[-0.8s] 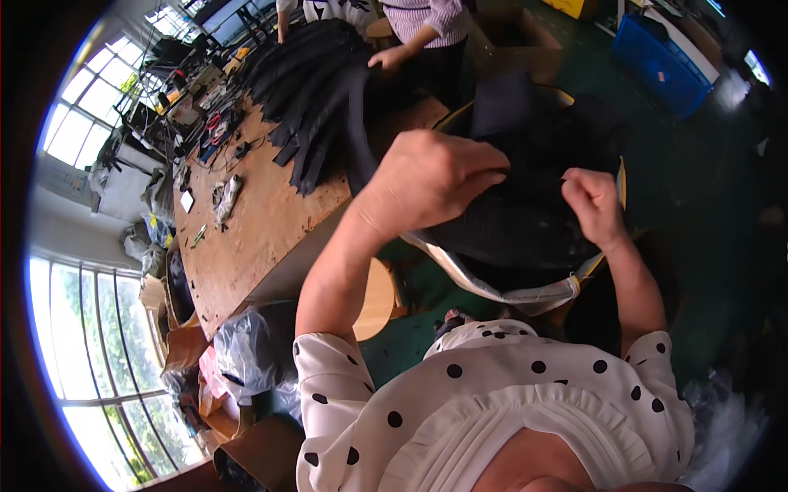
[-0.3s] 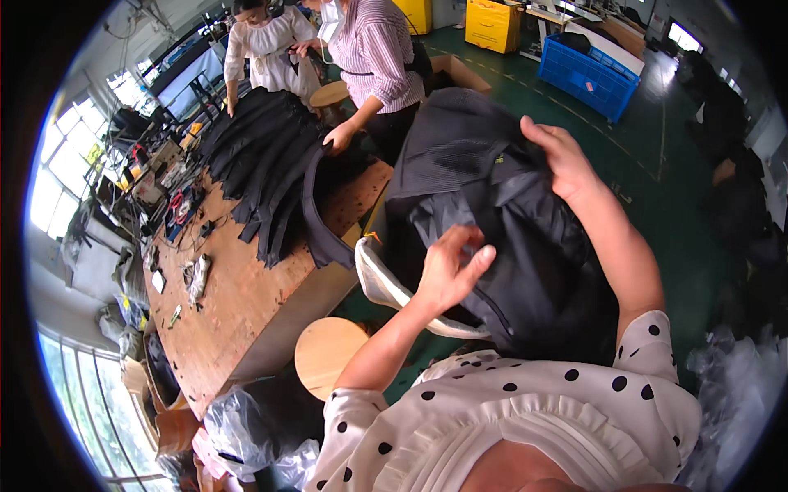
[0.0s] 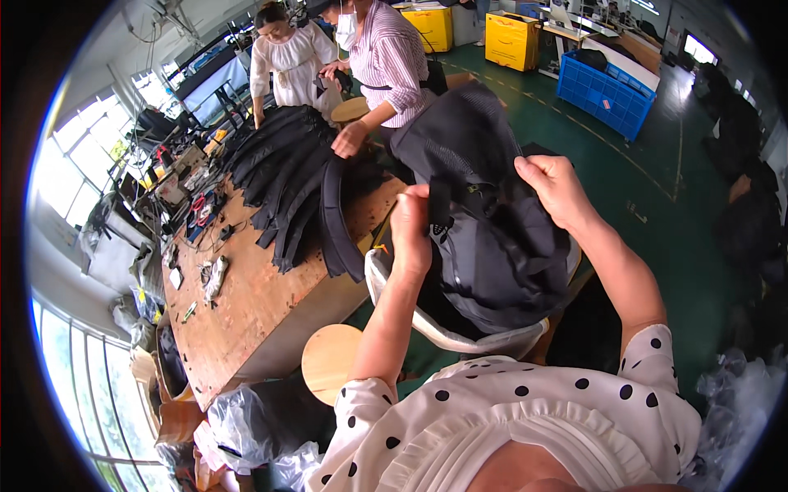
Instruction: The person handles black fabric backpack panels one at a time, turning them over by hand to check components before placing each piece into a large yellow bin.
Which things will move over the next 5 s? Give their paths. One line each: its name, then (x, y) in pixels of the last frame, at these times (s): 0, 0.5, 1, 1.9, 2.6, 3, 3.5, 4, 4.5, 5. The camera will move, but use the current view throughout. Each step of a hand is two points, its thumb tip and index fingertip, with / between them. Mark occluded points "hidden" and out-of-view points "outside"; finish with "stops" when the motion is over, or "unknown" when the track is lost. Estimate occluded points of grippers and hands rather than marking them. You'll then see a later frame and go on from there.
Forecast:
black fabric backpack: (486, 209) (501, 215) (475, 250) (442, 226) (477, 213) (502, 236) (508, 262) (497, 252) (497, 232) (508, 238)
left hand: (403, 190)/(438, 191) (470, 209)/(474, 229) (431, 194)/(448, 186) (396, 216)/(430, 221) (536, 269)/(541, 254) (399, 190)/(424, 178) (499, 234)/(523, 257) (556, 275)/(547, 298) (508, 218)/(536, 223) (422, 176)/(460, 174)
right hand: (517, 158)/(534, 185) (536, 152)/(541, 174) (504, 285)/(511, 213) (511, 259)/(508, 244) (582, 242)/(587, 229) (594, 222)/(572, 215) (551, 248)/(544, 254) (580, 198)/(577, 209) (564, 236)/(591, 208) (567, 223)/(560, 223)

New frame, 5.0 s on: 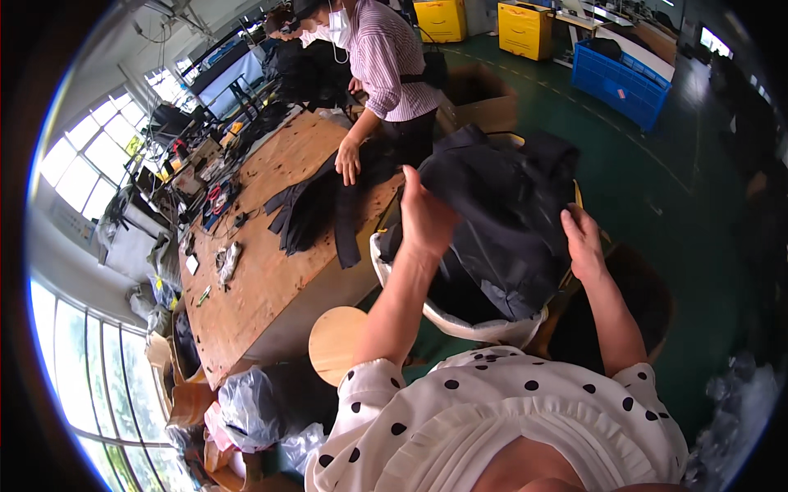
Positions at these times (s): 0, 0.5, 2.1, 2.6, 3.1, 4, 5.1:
black fabric backpack: (499, 221) (487, 212) (487, 193) (497, 209) (498, 211) (529, 225) (508, 251)
left hand: (411, 160)/(450, 158) (494, 232)/(499, 232) (448, 143)/(454, 141) (458, 122)/(462, 120) (471, 109)/(475, 114) (506, 169)/(512, 166) (508, 325)/(506, 318)
right hand: (562, 207)/(555, 208) (548, 170)/(559, 198) (528, 115)/(541, 114) (489, 170)/(504, 163) (505, 191)/(522, 171) (533, 197)/(536, 193) (513, 314)/(521, 317)

